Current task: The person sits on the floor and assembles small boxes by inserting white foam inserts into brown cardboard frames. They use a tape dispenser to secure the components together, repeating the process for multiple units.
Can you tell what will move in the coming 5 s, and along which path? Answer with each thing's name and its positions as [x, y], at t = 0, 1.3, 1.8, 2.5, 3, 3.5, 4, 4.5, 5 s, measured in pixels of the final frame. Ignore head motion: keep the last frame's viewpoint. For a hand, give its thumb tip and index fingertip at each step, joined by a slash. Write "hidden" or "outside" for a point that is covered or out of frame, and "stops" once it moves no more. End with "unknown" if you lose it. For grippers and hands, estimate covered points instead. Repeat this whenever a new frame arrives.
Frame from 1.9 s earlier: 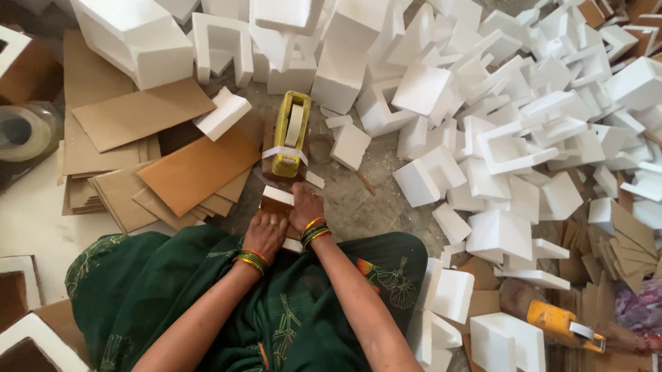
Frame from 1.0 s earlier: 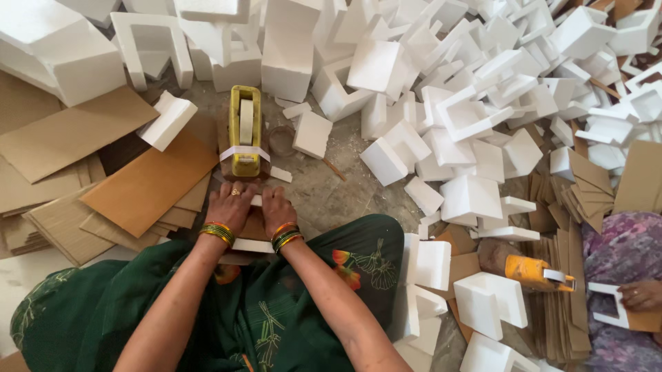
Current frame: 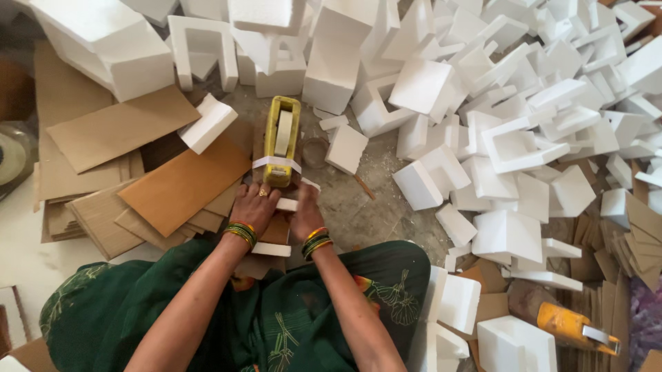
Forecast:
left hand: [269, 203]/[274, 196] [279, 213]/[281, 197] [271, 213]/[274, 196] [270, 210]/[271, 197] [279, 222]/[273, 196] [270, 220]/[266, 199] [262, 219]/[264, 199] [252, 217]/[261, 199] [254, 218]/[262, 200]
right hand: [288, 210]/[301, 181] [280, 164]/[281, 165] [283, 226]/[282, 220] [278, 242]/[278, 236] [287, 223]/[286, 219] [277, 187]/[277, 189] [290, 209]/[283, 197] [295, 222]/[294, 209] [282, 167]/[287, 168]

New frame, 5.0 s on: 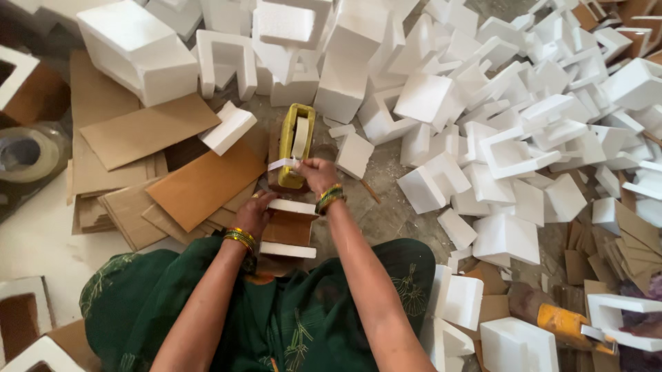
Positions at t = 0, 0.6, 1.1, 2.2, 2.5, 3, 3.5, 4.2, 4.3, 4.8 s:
U-shaped white foam piece covered with brown cardboard: [288, 228] [289, 228] [286, 228] [299, 226] [286, 222] [292, 208] [298, 248] [287, 228] [286, 231] [287, 225]
left hand: [269, 211]/[277, 194] [274, 214]/[277, 192] [279, 214]/[282, 195] [286, 211]/[283, 194] [261, 201]/[256, 187] [251, 213]/[249, 205] [265, 226]/[275, 209] [274, 208]/[280, 192] [269, 214]/[278, 199] [286, 211]/[293, 193]
right hand: [295, 165]/[299, 166] [278, 225]/[279, 225] [293, 201]/[297, 204] [342, 223]/[329, 231] [349, 216]/[328, 221] [353, 216]/[334, 212] [316, 232]/[325, 209] [295, 216]/[298, 197] [302, 216]/[298, 196] [288, 211]/[296, 191]

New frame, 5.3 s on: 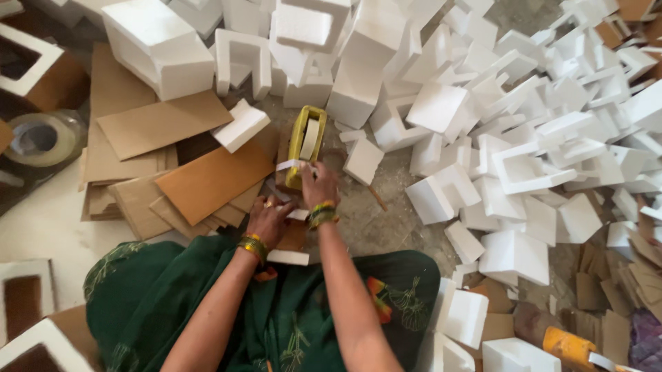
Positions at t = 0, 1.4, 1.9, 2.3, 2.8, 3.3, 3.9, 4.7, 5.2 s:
left hand: [287, 220]/[295, 206] [296, 224]/[291, 202] [291, 220]/[291, 202] [272, 222]/[276, 204] [266, 226]/[276, 207] [270, 226]/[282, 204] [278, 227]/[280, 208] [282, 225]/[278, 210] [264, 242]/[250, 224]
right hand: [304, 168]/[316, 168] [297, 199]/[298, 203] [318, 228]/[317, 206] [312, 235]/[311, 212] [295, 170]/[299, 172] [285, 244]/[291, 241] [296, 198]/[303, 201] [303, 229]/[305, 211] [298, 163]/[302, 168]

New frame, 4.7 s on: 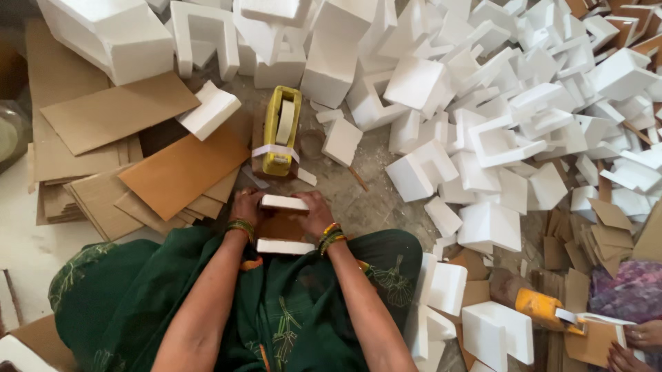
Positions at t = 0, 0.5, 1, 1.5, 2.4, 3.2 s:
U-shaped white foam piece covered with brown cardboard: [284, 224] [271, 216] [261, 209] [275, 205] [275, 226] [302, 364]
left hand: [271, 213]/[266, 198] [254, 232]/[239, 214] [249, 227]/[242, 219] [256, 230]/[249, 212] [251, 248]/[233, 224] outside
right hand: [293, 216]/[295, 197] [285, 149]/[289, 153] [253, 275]/[254, 270] [279, 235]/[280, 226] [270, 172]/[269, 180] [341, 316]/[326, 310]

